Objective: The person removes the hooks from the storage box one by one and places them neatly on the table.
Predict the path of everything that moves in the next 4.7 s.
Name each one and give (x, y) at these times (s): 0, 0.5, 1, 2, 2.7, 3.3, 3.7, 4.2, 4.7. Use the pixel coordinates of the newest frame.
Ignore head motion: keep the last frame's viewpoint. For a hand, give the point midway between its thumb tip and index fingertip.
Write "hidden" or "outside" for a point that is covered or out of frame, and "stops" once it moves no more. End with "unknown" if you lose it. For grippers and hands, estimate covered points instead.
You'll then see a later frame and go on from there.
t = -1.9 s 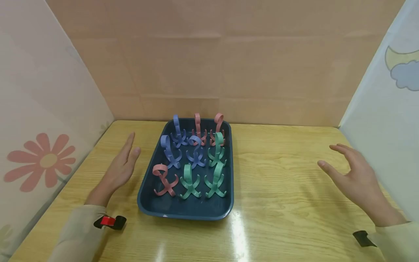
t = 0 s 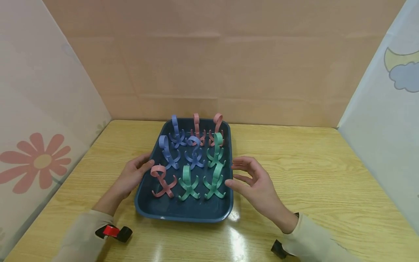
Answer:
green plastic hook: (215, 183) (215, 183) (215, 182) (215, 181) (227, 171) (250, 156) (253, 146) (248, 138) (246, 135)
right hand: (235, 172) (222, 171) (218, 171) (219, 170) (234, 159) (256, 142) (258, 132) (253, 124) (251, 120)

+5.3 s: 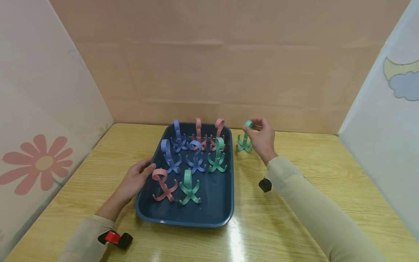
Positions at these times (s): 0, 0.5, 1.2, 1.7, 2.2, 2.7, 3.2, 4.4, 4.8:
green plastic hook: (218, 156) (218, 156) (218, 156) (218, 156) (218, 156) (217, 156) (218, 155) (241, 141) (266, 146)
right hand: (251, 123) (253, 123) (254, 119) (244, 123) (225, 138) (221, 140) (223, 141) (250, 126) (276, 132)

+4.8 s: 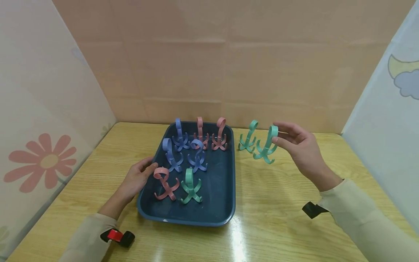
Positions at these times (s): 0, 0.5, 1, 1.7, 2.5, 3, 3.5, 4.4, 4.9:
green plastic hook: (268, 146) (277, 145) (274, 141) (271, 140) stops
right hand: (278, 132) (285, 131) (283, 127) (280, 125) (281, 123) (274, 114) (247, 111) (226, 119) (224, 119)

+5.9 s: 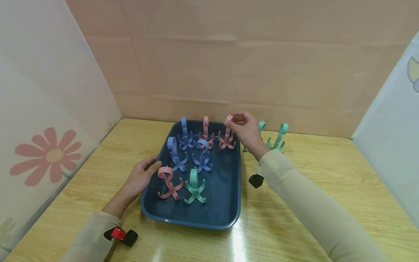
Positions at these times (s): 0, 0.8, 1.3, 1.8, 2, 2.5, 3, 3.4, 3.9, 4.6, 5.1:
pink plastic hook: (227, 133) (244, 135) (276, 145) (297, 154) (306, 156) (312, 150) (306, 145) stops
right hand: (231, 118) (253, 117) (287, 129) (312, 139) (321, 141) (326, 135) (319, 129) (317, 129) (317, 130) (320, 123) (264, 142)

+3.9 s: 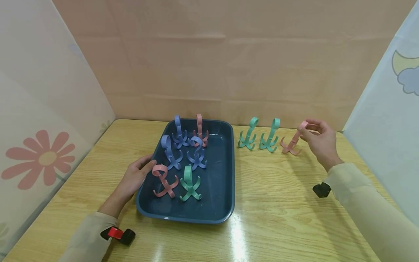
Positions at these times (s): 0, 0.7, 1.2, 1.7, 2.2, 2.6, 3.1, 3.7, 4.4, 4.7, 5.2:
green plastic hook: (189, 184) (189, 184) (189, 184) (189, 184) (189, 184) (189, 185) (191, 184) (221, 171) (284, 161) (305, 157) (327, 149)
right hand: (308, 124) (309, 118) (255, 137) (202, 168) (186, 177) (186, 177) (191, 174) (226, 158) (298, 148) (322, 144) (345, 135)

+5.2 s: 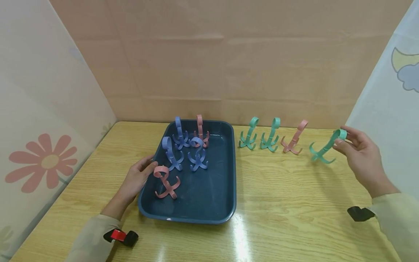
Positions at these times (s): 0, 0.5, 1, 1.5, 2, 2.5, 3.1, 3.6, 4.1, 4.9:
green plastic hook: (327, 148) (324, 141) (317, 140) stops
blue plastic hook: (198, 154) (198, 154) (198, 154) (198, 154) (198, 154) (198, 154) (198, 154) (196, 154) (198, 154) (208, 149)
right hand: (345, 134) (340, 126) (332, 125) (333, 123) (339, 122) (269, 128) (208, 141) (199, 143) (200, 144) (212, 137)

